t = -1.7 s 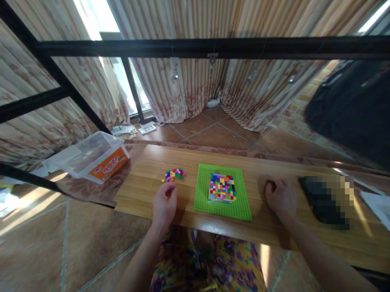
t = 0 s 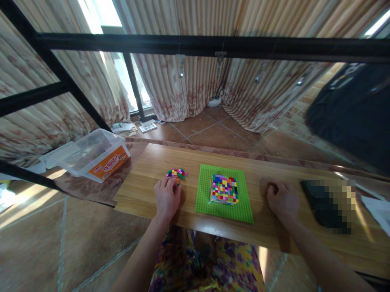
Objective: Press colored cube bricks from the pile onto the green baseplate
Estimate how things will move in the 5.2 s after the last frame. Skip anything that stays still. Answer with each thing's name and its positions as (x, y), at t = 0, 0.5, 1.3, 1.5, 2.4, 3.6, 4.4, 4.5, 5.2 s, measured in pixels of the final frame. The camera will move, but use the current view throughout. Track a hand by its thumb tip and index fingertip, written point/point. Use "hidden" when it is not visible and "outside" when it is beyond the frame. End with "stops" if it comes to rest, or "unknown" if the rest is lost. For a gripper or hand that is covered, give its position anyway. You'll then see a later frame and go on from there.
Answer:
pink cube brick: hidden hidden hidden hidden hidden hidden (218, 192) (217, 191) (195, 186)
left hand: (179, 185)/(179, 183) (178, 187)/(180, 184) (181, 184)/(183, 182) (192, 189)/(195, 188) (216, 198)/(219, 199) (210, 194)/(211, 197) (217, 193)/(212, 197) (218, 193)/(214, 198) (179, 187)/(181, 186)

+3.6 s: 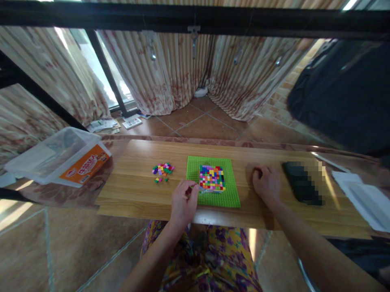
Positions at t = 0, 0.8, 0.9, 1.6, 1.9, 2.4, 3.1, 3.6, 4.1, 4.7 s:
pink cube brick: hidden (204, 184) (204, 182) (181, 181) (173, 180) (160, 179) (160, 179) (160, 179) (160, 179) hidden
green cube brick: hidden hidden hidden hidden hidden hidden hidden (200, 179) (199, 181) (156, 180)
left hand: (197, 186)/(198, 190) (204, 184)/(200, 189) (205, 185)/(201, 190) (166, 183)/(169, 182) (175, 186)/(178, 186) (201, 188)/(204, 189) (194, 185)/(197, 182) (201, 184)/(201, 181) (200, 184)/(201, 181) (157, 181)/(157, 178)

